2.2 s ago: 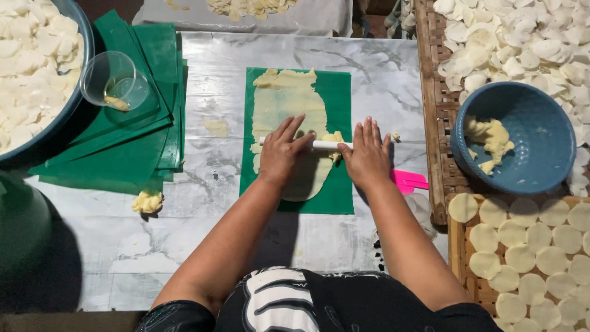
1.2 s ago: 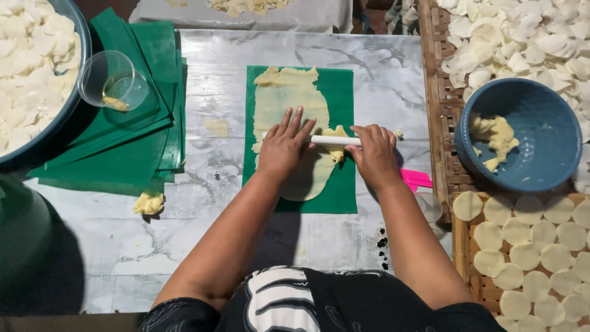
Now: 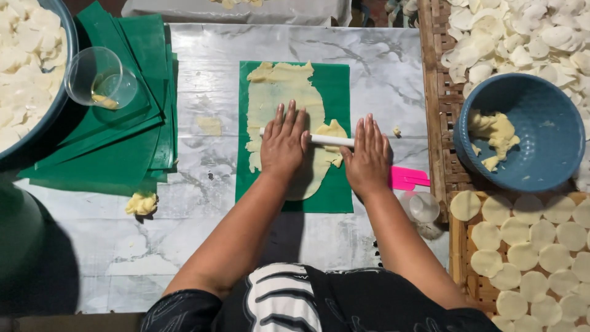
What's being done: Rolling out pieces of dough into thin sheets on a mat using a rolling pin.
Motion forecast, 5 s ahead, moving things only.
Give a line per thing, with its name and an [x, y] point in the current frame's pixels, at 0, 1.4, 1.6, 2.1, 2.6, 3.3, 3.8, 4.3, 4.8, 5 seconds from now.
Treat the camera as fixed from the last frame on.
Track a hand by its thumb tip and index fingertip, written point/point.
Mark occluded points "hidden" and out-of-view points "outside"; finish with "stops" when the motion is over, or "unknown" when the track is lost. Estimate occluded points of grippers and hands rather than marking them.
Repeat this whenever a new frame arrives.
white rolling pin: [320, 139] [319, 149] [320, 151] [320, 145] [320, 139] [321, 134] [319, 159] [313, 171] [316, 159] [315, 173]
left hand: [307, 133]/[303, 110] [298, 147]/[305, 140] [303, 153]/[307, 144] [306, 149]/[307, 142] [311, 119]/[306, 99] [308, 106]/[299, 82] [298, 166]/[299, 143] [294, 171]/[301, 156] [303, 145]/[296, 123] [296, 177]/[296, 153]
right hand: [341, 148]/[361, 121] [351, 162]/[345, 141] [340, 162]/[348, 137] [339, 156]/[343, 135] [339, 123]/[354, 104] [339, 107]/[356, 87] [342, 166]/[351, 139] [331, 183]/[340, 157] [329, 150]/[347, 124] [331, 184]/[347, 154]

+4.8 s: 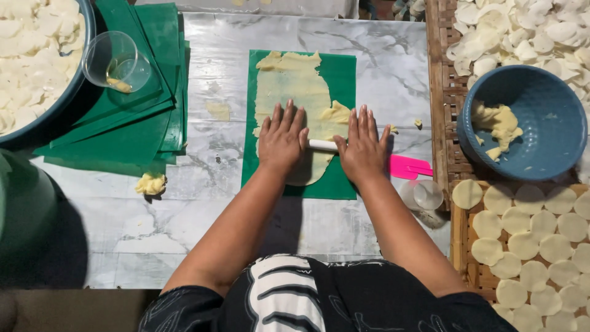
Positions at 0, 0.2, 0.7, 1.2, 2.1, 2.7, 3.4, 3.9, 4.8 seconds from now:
white rolling pin: [321, 145] [320, 158] [321, 136] [321, 140] [324, 132] [328, 129] [326, 120] [326, 113] [322, 124]
left hand: [308, 130]/[303, 109] [301, 162]/[301, 139] [296, 136]/[304, 130] [304, 132]/[303, 110] [304, 110]/[293, 88] [305, 125]/[305, 103] [309, 101]/[300, 81] [306, 87]/[299, 70] [303, 116]/[295, 93]
right hand: [334, 137]/[352, 111] [335, 170]/[351, 141] [348, 146]/[345, 131] [338, 136]/[359, 115] [340, 105]/[359, 87] [345, 132]/[362, 110] [342, 107]/[361, 89] [342, 91]/[358, 73] [340, 118]/[360, 98]

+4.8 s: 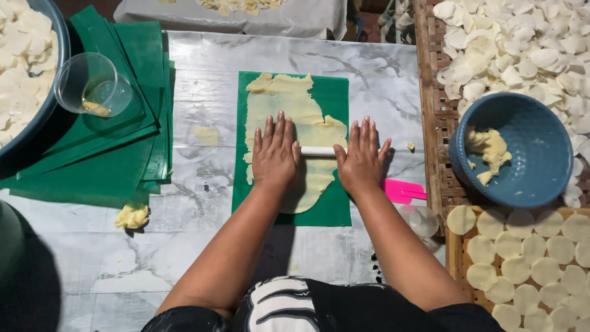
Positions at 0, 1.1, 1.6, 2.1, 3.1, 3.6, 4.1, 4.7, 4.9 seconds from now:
white rolling pin: [317, 151] [315, 151] [318, 162] [318, 159] [318, 118] [319, 115] [317, 118] [317, 124] [318, 108]
left hand: [298, 143]/[289, 120] [295, 147]/[288, 122] [299, 143]/[290, 116] [293, 160]/[299, 145] [306, 129]/[305, 105] [307, 121]/[305, 98] [303, 110]/[295, 89] [301, 121]/[295, 97] [302, 88]/[295, 63]
right hand: [335, 145]/[355, 124] [336, 145]/[351, 125] [335, 142]/[345, 118] [341, 169]/[339, 154] [329, 132]/[348, 107] [328, 123]/[349, 99] [331, 116]/[354, 96] [327, 131]/[351, 106] [333, 91]/[348, 73]

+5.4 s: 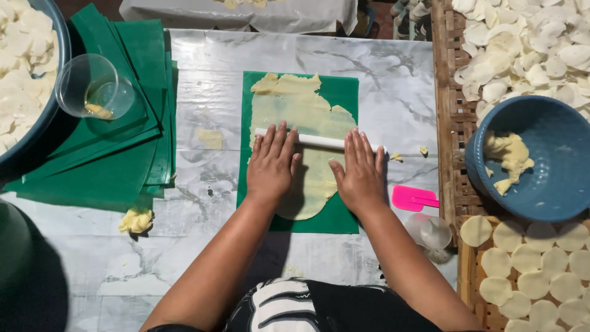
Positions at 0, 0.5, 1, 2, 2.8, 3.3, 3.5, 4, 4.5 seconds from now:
white rolling pin: [320, 141] [317, 152] [315, 178] [318, 208] [325, 210] [325, 211] [326, 211] [327, 211] [312, 186]
yellow dough lump: [513, 155] [513, 155] [513, 155] [513, 155] [507, 147] [538, 142] [542, 141] [410, 123] [343, 130]
left hand: [300, 155]/[294, 130] [297, 118]/[286, 91] [293, 175]/[285, 148] [297, 203]/[293, 176] [295, 209]/[295, 186] [294, 209]/[294, 186] [295, 209]/[295, 187] [298, 215]/[300, 196] [294, 196]/[293, 180]
right hand: [329, 161]/[346, 136] [333, 124]/[349, 99] [340, 172]/[349, 152] [330, 217]/[348, 188] [506, 150]/[519, 149] [551, 141]/[565, 146] [553, 141]/[567, 138] [419, 125]/[420, 113] [348, 153]/[351, 157]

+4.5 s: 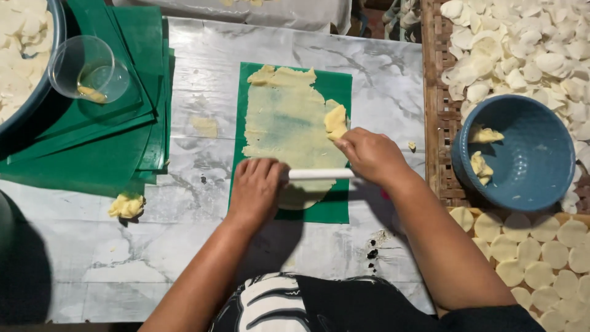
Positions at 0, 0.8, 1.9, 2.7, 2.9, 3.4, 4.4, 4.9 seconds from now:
white rolling pin: [304, 174] [330, 123] [328, 127] [325, 133] [326, 128] [323, 132] [330, 135] [329, 135]
clear plastic cup: hidden hidden [443, 194] [500, 172] stops
left hand: [286, 183]/[286, 168] [311, 114]/[305, 91] [324, 124]/[322, 102] [313, 128]/[310, 106] [313, 111]/[308, 92] [309, 124]/[302, 100] [310, 99]/[301, 76] [310, 105]/[301, 83]
right hand: [340, 141]/[342, 146] [353, 109]/[366, 90] [436, 205]/[454, 179] [360, 142]/[357, 126] [348, 124]/[364, 108] [349, 133]/[365, 112] [360, 119]/[368, 93] [354, 119]/[364, 94]

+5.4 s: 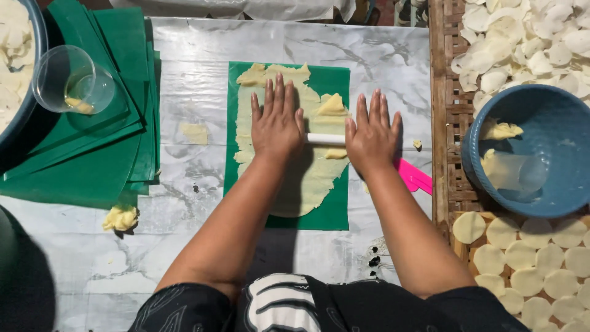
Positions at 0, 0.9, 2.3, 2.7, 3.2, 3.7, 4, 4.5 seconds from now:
white rolling pin: [324, 139] [322, 127] [326, 153] [323, 167] [326, 149] [322, 159] [323, 146] [322, 163]
left hand: [300, 111]/[290, 81] [294, 84]/[283, 52] [301, 144]/[296, 119] [296, 152]/[292, 124] [298, 115]/[288, 83] [295, 140]/[285, 113] [297, 114]/[286, 90] [291, 115]/[275, 85]
right hand: [349, 119]/[362, 94] [349, 93]/[364, 67] [352, 164]/[353, 145] [350, 172]/[358, 153] [357, 118]/[366, 95] [352, 143]/[361, 117] [348, 118]/[361, 92] [354, 117]/[368, 91]

